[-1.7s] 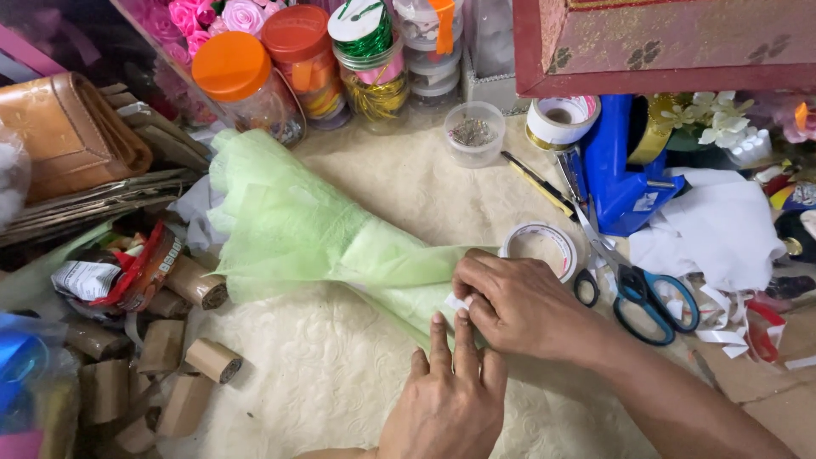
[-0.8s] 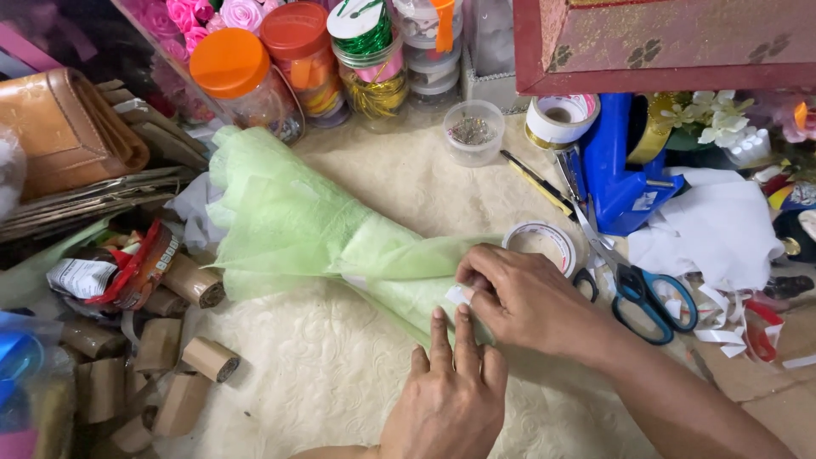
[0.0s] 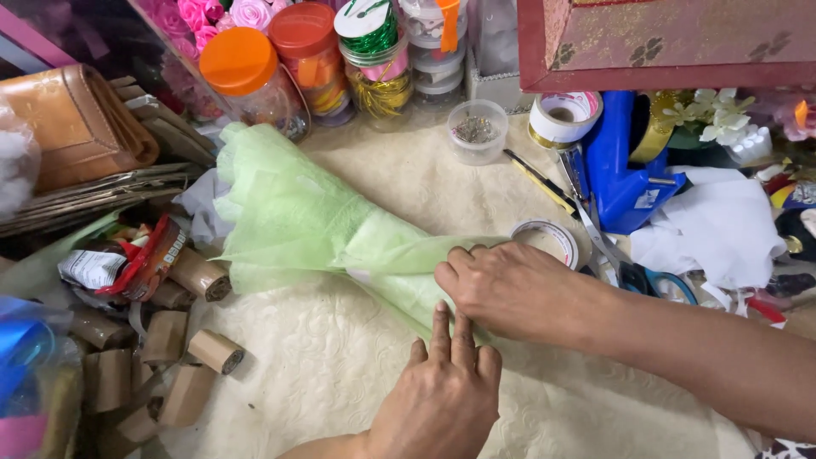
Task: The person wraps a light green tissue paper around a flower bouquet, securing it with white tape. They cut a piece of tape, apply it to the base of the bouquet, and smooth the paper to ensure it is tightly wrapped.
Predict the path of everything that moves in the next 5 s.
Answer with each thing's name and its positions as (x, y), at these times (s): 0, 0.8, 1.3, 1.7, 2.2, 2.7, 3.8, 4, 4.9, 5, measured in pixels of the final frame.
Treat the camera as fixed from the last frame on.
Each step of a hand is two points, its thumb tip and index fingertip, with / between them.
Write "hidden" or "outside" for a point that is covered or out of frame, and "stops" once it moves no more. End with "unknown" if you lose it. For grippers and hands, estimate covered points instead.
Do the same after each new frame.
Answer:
left hand: (472, 362)/(472, 361) (456, 374)/(431, 312) (455, 375)/(434, 315) (455, 377)/(430, 320) (454, 371)/(431, 320) (455, 372)/(431, 319) (455, 366)/(442, 313) (469, 423)/(464, 342) (486, 441)/(458, 390) (469, 407)/(458, 391)
right hand: (473, 272)/(471, 286) (503, 266)/(495, 281) (471, 268)/(469, 284) (478, 283)/(474, 282) (480, 269)/(474, 280) (484, 290)/(479, 293) (502, 302)/(495, 214) (486, 301)/(464, 230) (516, 312)/(454, 294) (509, 313)/(454, 304)

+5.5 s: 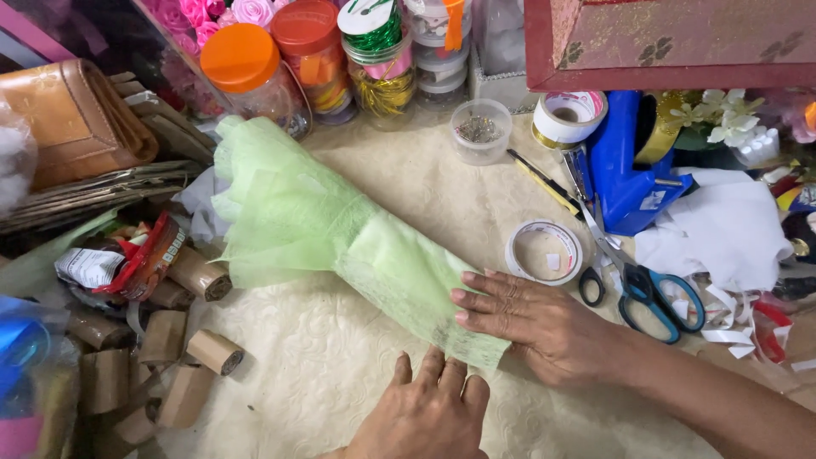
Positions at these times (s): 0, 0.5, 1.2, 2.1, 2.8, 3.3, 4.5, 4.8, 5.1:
bouquet wrapped in light green tissue paper: (351, 236) (348, 238) (349, 242) (364, 234) (397, 189) (408, 250) (408, 254) (408, 254) (401, 261)
small piece of white tape: hidden hidden (439, 259) (361, 238) (374, 189) (439, 218) (457, 238) (464, 228) (469, 220)
left hand: (478, 439)/(459, 393) (472, 424)/(454, 366) (460, 366)/(436, 263) (373, 342)/(359, 243) (449, 302)/(364, 194) (435, 344)/(435, 220) (442, 349)/(454, 237) (441, 337)/(429, 212) (423, 315)/(418, 230)
right hand: (508, 325)/(459, 317) (486, 375)/(453, 323) (473, 359)/(455, 314) (468, 340)/(473, 269) (515, 293)/(486, 279) (480, 346)/(465, 313) (468, 246)/(468, 242) (466, 265)/(461, 272) (476, 260)/(482, 224)

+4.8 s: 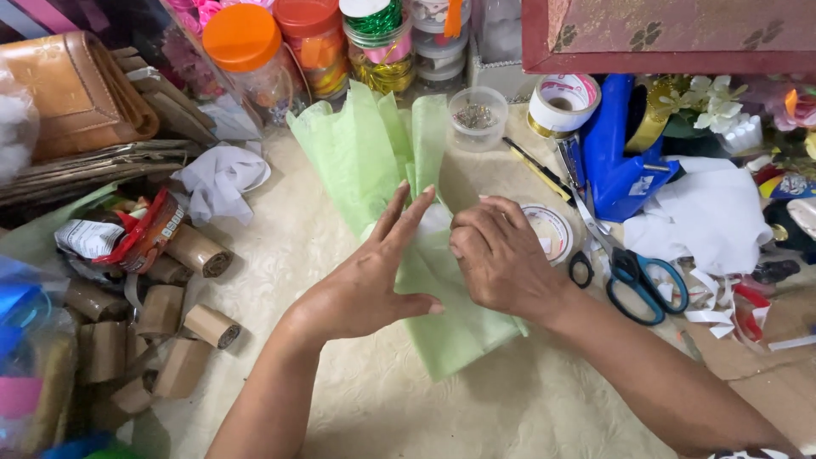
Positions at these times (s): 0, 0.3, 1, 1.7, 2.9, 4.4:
bouquet wrapped in light green tissue paper: (411, 231) (403, 236) (404, 220) (358, 221) (456, 227) (433, 243)
small piece of white tape: (464, 206) (469, 200) (480, 203) (485, 192) (737, 139) (438, 205)
left hand: (440, 310)/(431, 189) (423, 289)/(420, 206) (401, 294)/(351, 239) (321, 311)/(285, 239) (397, 320)/(390, 237) (303, 397)/(350, 335)
right hand: (466, 241)/(460, 248) (475, 238)/(482, 205) (452, 286)/(481, 213) (490, 246)/(489, 208) (670, 190)/(714, 162) (451, 265)/(446, 213)

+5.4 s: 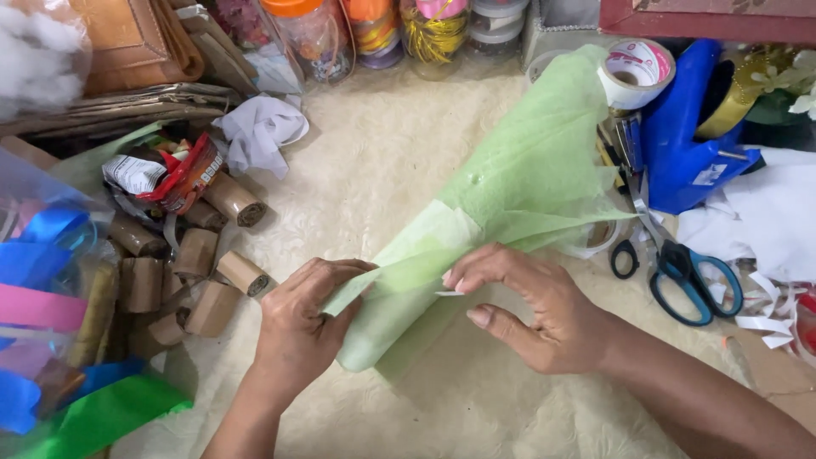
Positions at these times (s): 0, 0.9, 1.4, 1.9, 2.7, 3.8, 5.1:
bouquet wrapped in light green tissue paper: (472, 213) (468, 213) (469, 212) (470, 211) (471, 213) (479, 214) (491, 220)
small piece of white tape: (449, 292) (391, 309) (376, 294) hidden hidden hidden hidden
left hand: (361, 288)/(366, 276) (373, 273)/(368, 262) (361, 272)/(370, 266) (340, 265)/(373, 266) (318, 323)/(371, 286) (347, 310)/(390, 313) (377, 334)/(409, 337)
right hand: (472, 308)/(462, 293) (437, 301)/(409, 300) (424, 298)/(393, 291) (419, 290)/(398, 288) (427, 297)/(423, 295) (430, 321)/(433, 312) (444, 352)/(440, 321)

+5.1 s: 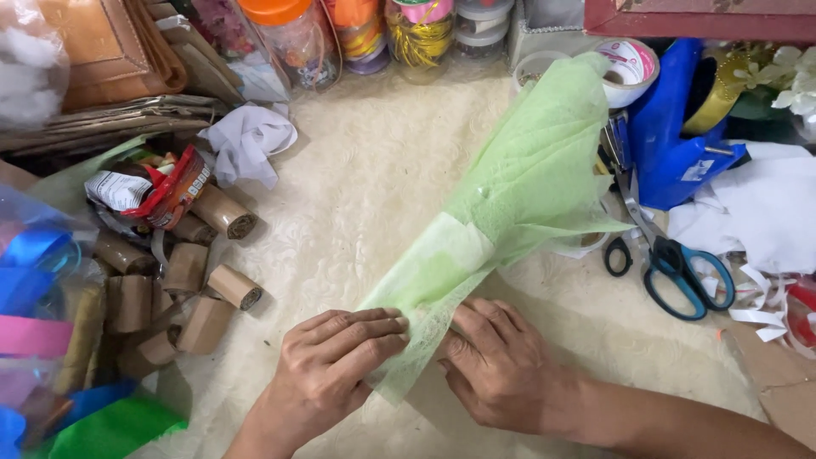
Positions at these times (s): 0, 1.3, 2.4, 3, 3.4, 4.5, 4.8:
bouquet wrapped in light green tissue paper: (482, 223) (478, 228) (464, 217) (464, 212) (458, 213) stops
small piece of white tape: hidden hidden (386, 284) (381, 276) (378, 271) (377, 264) hidden
left hand: (372, 343)/(404, 344) (391, 354)/(403, 351) (378, 288)/(367, 238) (380, 286)/(366, 224) (376, 264)/(372, 211) (359, 271)/(361, 266) (363, 270)/(355, 273)
right hand: (440, 357)/(435, 326) (443, 334)/(415, 311) (388, 264)/(397, 271) (392, 255)/(398, 256) (393, 241)/(382, 235) (395, 254)/(360, 210) (395, 254)/(361, 215)

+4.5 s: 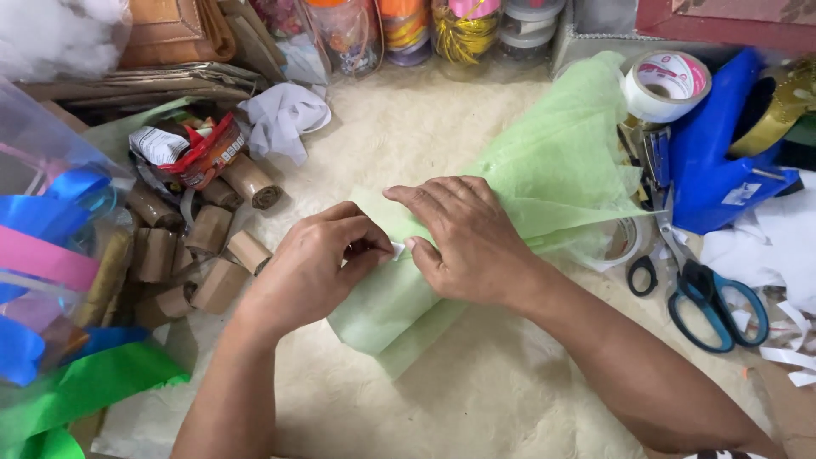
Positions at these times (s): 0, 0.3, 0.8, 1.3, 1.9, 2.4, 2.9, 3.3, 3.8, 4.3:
left hand: (378, 254)/(381, 249) (382, 254)/(374, 256) (373, 246)/(364, 262) (371, 261)/(372, 272) (366, 257)/(371, 278) (366, 261)/(372, 266) (374, 240)/(376, 243) (377, 242)/(372, 250) (387, 250)/(388, 246) (398, 260)/(394, 255)
right hand: (416, 242)/(387, 194) (416, 242)/(387, 200) (411, 243)/(387, 204) (416, 246)/(386, 207) (417, 248)/(386, 207) (421, 248)/(383, 207) (412, 250)/(387, 211) (412, 247)/(385, 208) (409, 263)/(386, 209) (409, 272)/(386, 193)

